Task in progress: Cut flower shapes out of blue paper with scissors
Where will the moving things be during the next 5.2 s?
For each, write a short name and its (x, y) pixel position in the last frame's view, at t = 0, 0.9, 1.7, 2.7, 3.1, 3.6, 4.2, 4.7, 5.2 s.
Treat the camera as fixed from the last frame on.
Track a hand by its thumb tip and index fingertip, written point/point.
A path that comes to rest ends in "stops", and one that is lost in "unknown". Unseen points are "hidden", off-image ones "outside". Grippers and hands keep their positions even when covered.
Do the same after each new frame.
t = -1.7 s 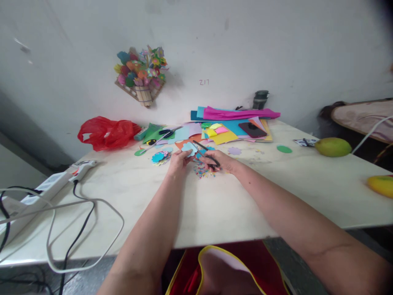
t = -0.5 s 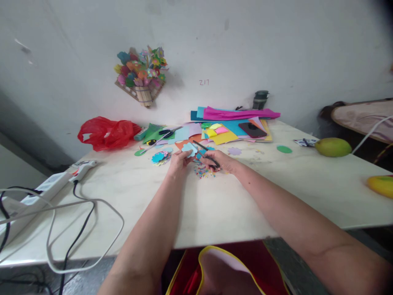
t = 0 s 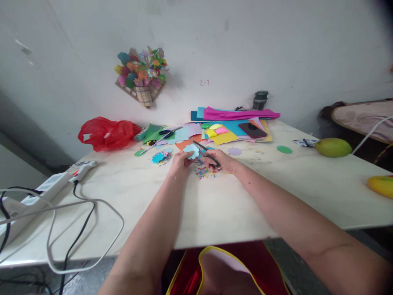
pale blue paper flower: (192, 151) (195, 152) (195, 153) (201, 158) (198, 157) (194, 155) stops
left hand: (194, 152)/(191, 150) (196, 154)/(195, 151) (196, 154)/(194, 152) (203, 157)/(199, 158) (201, 153)/(196, 156) (197, 152)/(193, 154) stops
right hand: (198, 161)/(204, 161) (198, 161)/(203, 160) (197, 162)/(202, 159) (203, 157)/(205, 149) (201, 156)/(205, 151) (202, 159)/(207, 161) stops

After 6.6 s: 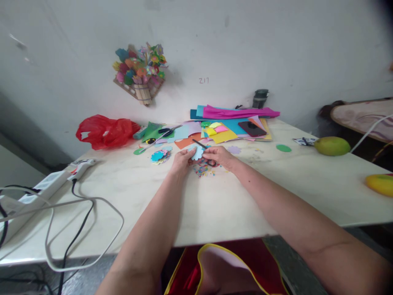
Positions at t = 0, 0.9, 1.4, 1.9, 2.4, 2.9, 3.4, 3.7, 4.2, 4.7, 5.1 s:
pale blue paper flower: (196, 152) (197, 151) (197, 151) (198, 151) (201, 153) (202, 153) (188, 147) (169, 145) (126, 160) (124, 165) (124, 165)
bright blue paper flower: hidden hidden hidden hidden hidden (206, 148) (208, 150) (206, 152) (204, 153) (208, 151) (197, 146)
left hand: (199, 149)/(196, 153) (198, 146)/(196, 150) (198, 146)/(196, 150) (199, 147)/(197, 151) (203, 149)/(200, 155) (206, 152)/(201, 154) (189, 142)/(184, 149) (168, 143)/(167, 149) (132, 161)/(127, 161) (204, 140)/(200, 145) (199, 144)/(196, 147)
right hand: (201, 156)/(202, 158) (198, 160)/(202, 162) (198, 159)/(202, 162) (199, 158)/(202, 160) (205, 155)/(200, 147) (210, 151)/(204, 142) (211, 147)/(210, 146) (209, 148)/(209, 148) (208, 150)/(209, 150) (210, 147)/(212, 148) (198, 142)/(200, 144)

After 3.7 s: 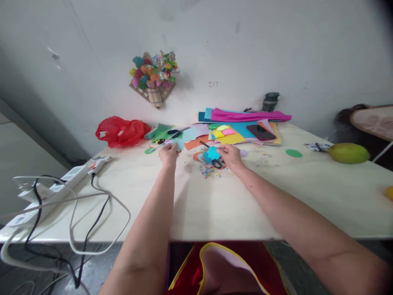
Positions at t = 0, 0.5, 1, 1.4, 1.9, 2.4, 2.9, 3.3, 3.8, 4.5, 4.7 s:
black-handled scissors: (216, 162) (216, 162) (216, 162) (216, 162) (216, 162) (214, 158) (220, 149) (225, 143) (202, 156) (238, 142) (222, 141)
pale blue paper flower: (178, 146) (139, 158) (137, 163) stops
bright blue paper flower: (213, 153) (211, 155) (215, 152) (204, 148) (200, 148) (192, 145) (193, 146) (195, 145) (181, 146) (197, 146) (203, 148)
pile of colorful paper scraps: (211, 172) (211, 172) (211, 172) (211, 172) (211, 172) (211, 172) (211, 172) (211, 172) (218, 166) (230, 159) (233, 159)
left hand: (177, 144)/(176, 149) (143, 159)/(139, 159) (211, 142)/(208, 146) (207, 145)/(204, 148) (202, 147)/(201, 148) (192, 142)/(191, 145) (191, 143)/(191, 147) (193, 143)/(192, 146) (178, 145)/(178, 149) (196, 142)/(196, 147) (203, 144)/(198, 150)
right hand: (216, 150)/(216, 150) (215, 152)/(216, 152) (217, 149)/(219, 150) (206, 144)/(207, 146) (220, 151)/(219, 150) (219, 163)/(217, 156) (222, 155)/(217, 147) (219, 143)/(219, 141) (198, 152)/(194, 154) (231, 137)/(233, 139) (216, 146)/(218, 142)

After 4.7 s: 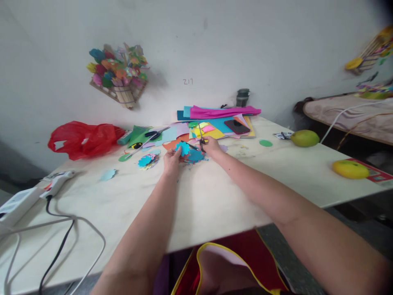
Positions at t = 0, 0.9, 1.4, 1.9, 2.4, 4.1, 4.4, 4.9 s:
black-handled scissors: (201, 139) (197, 159) stops
bright blue paper flower: (183, 148) (191, 154) (189, 151) (189, 154) (190, 157) stops
lavender paper flower: (223, 147) (223, 147) (212, 139) (193, 144) (190, 145) (175, 146) (147, 155) (149, 155)
pile of colorful paper scraps: (214, 156) (224, 155) stops
left hand: (182, 145)/(179, 151) (191, 150)/(187, 156) (189, 149)/(185, 153) unknown

